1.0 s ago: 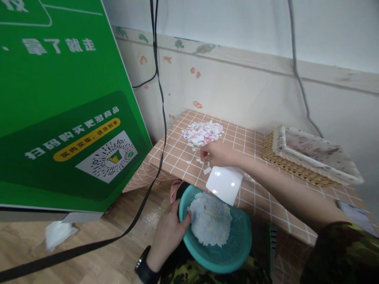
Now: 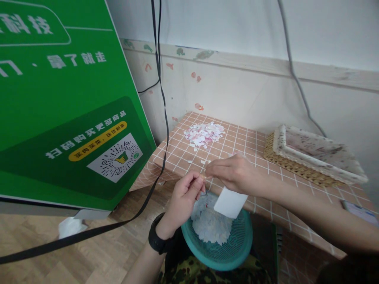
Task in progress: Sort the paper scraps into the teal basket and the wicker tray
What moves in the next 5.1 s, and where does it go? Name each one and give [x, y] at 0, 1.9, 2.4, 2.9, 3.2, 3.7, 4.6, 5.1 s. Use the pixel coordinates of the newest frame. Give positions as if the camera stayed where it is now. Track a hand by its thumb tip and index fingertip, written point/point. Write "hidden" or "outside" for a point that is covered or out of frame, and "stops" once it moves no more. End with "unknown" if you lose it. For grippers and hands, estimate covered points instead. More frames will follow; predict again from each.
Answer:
teal plastic basket: [217, 233] hidden [193, 213] [184, 208] [183, 209] [183, 210] [188, 214] [194, 219]
white plastic scraper card: [231, 201] [244, 183] [230, 164] [213, 161] [203, 157] [206, 173] [216, 167] [223, 161]
small bunch of white paper scraps: [206, 165] [206, 165] [206, 165] [203, 168] [202, 175] stops
right hand: [215, 176]/[208, 179] [271, 170]/[265, 173] [240, 170]/[235, 162] [214, 168]/[208, 160] [205, 165]/[198, 158] [212, 173]/[206, 166] [222, 162]/[218, 155] [229, 153]/[228, 146]

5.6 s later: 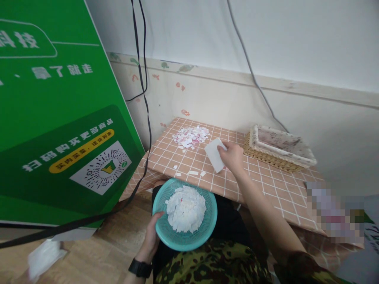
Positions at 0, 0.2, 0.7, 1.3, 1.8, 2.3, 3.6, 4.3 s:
teal plastic basket: [185, 215] [186, 215] [186, 215] [183, 215] [174, 208] stops
white plastic scraper card: [216, 155] [208, 154] [213, 153] [207, 164] [179, 174] [171, 176] [189, 155] [190, 139]
small bunch of white paper scraps: [190, 172] [190, 172] [190, 172] [190, 172] [176, 174] hidden hidden hidden
left hand: [165, 213]/[167, 210] [166, 212]/[168, 210] [166, 212]/[168, 210] [162, 212]/[164, 210] [151, 206]/[155, 205] [149, 204]/[152, 203] [153, 206]/[156, 203] [153, 206]/[155, 204]
right hand: [220, 146]/[219, 143] [213, 144]/[212, 141] [218, 145]/[219, 142] [214, 168]/[210, 161] [191, 183]/[182, 174] [182, 180]/[173, 175] [195, 160]/[191, 154] [194, 140]/[192, 137]

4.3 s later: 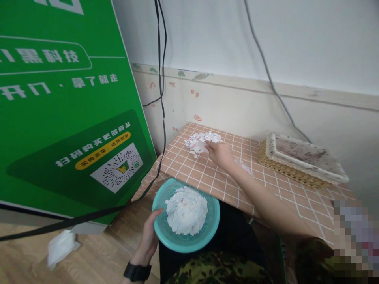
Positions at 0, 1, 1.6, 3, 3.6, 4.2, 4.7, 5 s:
teal plastic basket: [186, 215] [193, 220] stops
white plastic scraper card: [203, 145] [205, 148] [210, 152] [226, 166] [225, 160] [200, 151] [214, 160] [206, 162]
small bunch of white paper scraps: hidden [193, 156] [193, 156] [193, 156] [193, 156] [193, 154] [200, 164] [198, 167]
left hand: [164, 210]/[167, 208] [171, 214]/[175, 212] stops
right hand: [207, 147]/[205, 143] [209, 146]/[205, 144] [212, 143]/[210, 142] [233, 160]/[231, 159] [234, 154]/[233, 152] [202, 155]/[197, 151] [217, 157]/[213, 152] [211, 159]/[206, 154]

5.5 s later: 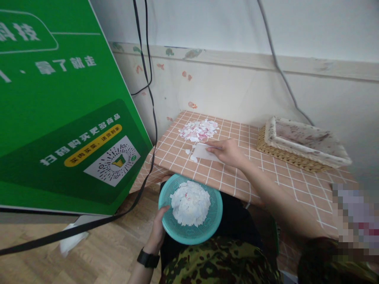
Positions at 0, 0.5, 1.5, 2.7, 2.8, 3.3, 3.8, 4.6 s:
white plastic scraper card: [205, 152] [203, 150] [209, 148] [213, 157] [214, 154] [210, 161] [209, 166] [191, 158]
small bunch of white paper scraps: [193, 158] [193, 158] [193, 158] [198, 160] [198, 160] [197, 165] [196, 168] [192, 167]
left hand: [168, 206]/[172, 201] [169, 205]/[172, 200] [169, 205]/[173, 200] [169, 205]/[174, 203] [169, 206]/[173, 204] [166, 206]/[170, 202] [164, 204]/[167, 202] [161, 204]/[164, 202]
right hand: [211, 148]/[205, 143] [206, 146]/[201, 140] [216, 151]/[210, 145] [218, 155]/[211, 150] [221, 154]/[214, 150] [218, 161]/[211, 156] [216, 173]/[207, 165] [197, 164]/[190, 156]

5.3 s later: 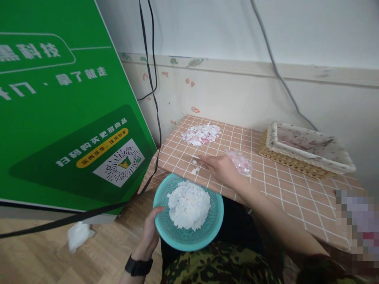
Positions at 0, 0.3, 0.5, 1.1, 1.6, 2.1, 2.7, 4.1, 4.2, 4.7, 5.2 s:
white plastic scraper card: [198, 159] [200, 178] [217, 161] [214, 149] [206, 139] [206, 140] [214, 143] [210, 153] [209, 154] [208, 152] [212, 149]
small bunch of white paper scraps: [195, 170] [193, 182] hidden hidden hidden hidden hidden hidden hidden hidden hidden
small bunch of white paper scraps: hidden hidden hidden hidden [196, 138] [195, 142] [196, 144] [196, 155] [197, 157] [197, 158] [194, 155]
left hand: [166, 207]/[169, 204] [166, 208]/[170, 206] [168, 208]/[172, 205] [170, 204]/[174, 202] [172, 200]/[176, 199] [171, 201]/[176, 200] [171, 201]/[175, 201] [169, 203]/[174, 203] [168, 204]/[173, 204] [164, 205]/[169, 204] [162, 205]/[166, 205]
right hand: [206, 164]/[199, 156] [213, 184]/[204, 173] [223, 163]/[219, 154] [219, 155]/[215, 153] [210, 142]/[208, 142] [210, 142]/[208, 146] [216, 144]/[218, 152] [215, 157]/[216, 164] [215, 156]/[217, 164] [213, 152]/[214, 158] [215, 151]/[217, 156]

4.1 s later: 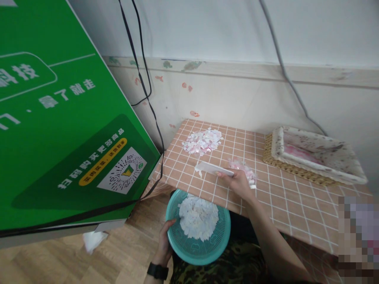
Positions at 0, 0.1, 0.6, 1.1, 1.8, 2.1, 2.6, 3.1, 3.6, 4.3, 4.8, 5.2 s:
teal plastic basket: [198, 227] [197, 230] [195, 233] [194, 233] [194, 233] [193, 232] [192, 231] stops
white plastic scraper card: [214, 169] [213, 170] [211, 168] [215, 165] [217, 177] [218, 179] [214, 176] [207, 173] [206, 181] [214, 152] [215, 156] [218, 152]
small bunch of white paper scraps: [199, 171] [200, 173] [200, 176] [197, 172] [196, 180] [194, 182] [189, 190] hidden hidden hidden hidden hidden
left hand: [176, 219]/[180, 217] [174, 221]/[179, 219] [170, 224]/[175, 220] [168, 223]/[172, 222] [169, 223]/[173, 223] [168, 222]/[172, 221] [166, 218]/[170, 218] [164, 216]/[167, 217] [165, 215]/[168, 215] [166, 218]/[169, 218] stops
right hand: [219, 174]/[220, 180] [219, 173]/[221, 180] [217, 169]/[217, 173] [219, 167]/[221, 171] [220, 180]/[219, 179] [222, 181]/[220, 181] [218, 179]/[216, 176] [210, 177]/[208, 176] [212, 184]/[210, 182] [218, 154]/[219, 158] [218, 156]/[219, 158] [221, 153]/[223, 158]

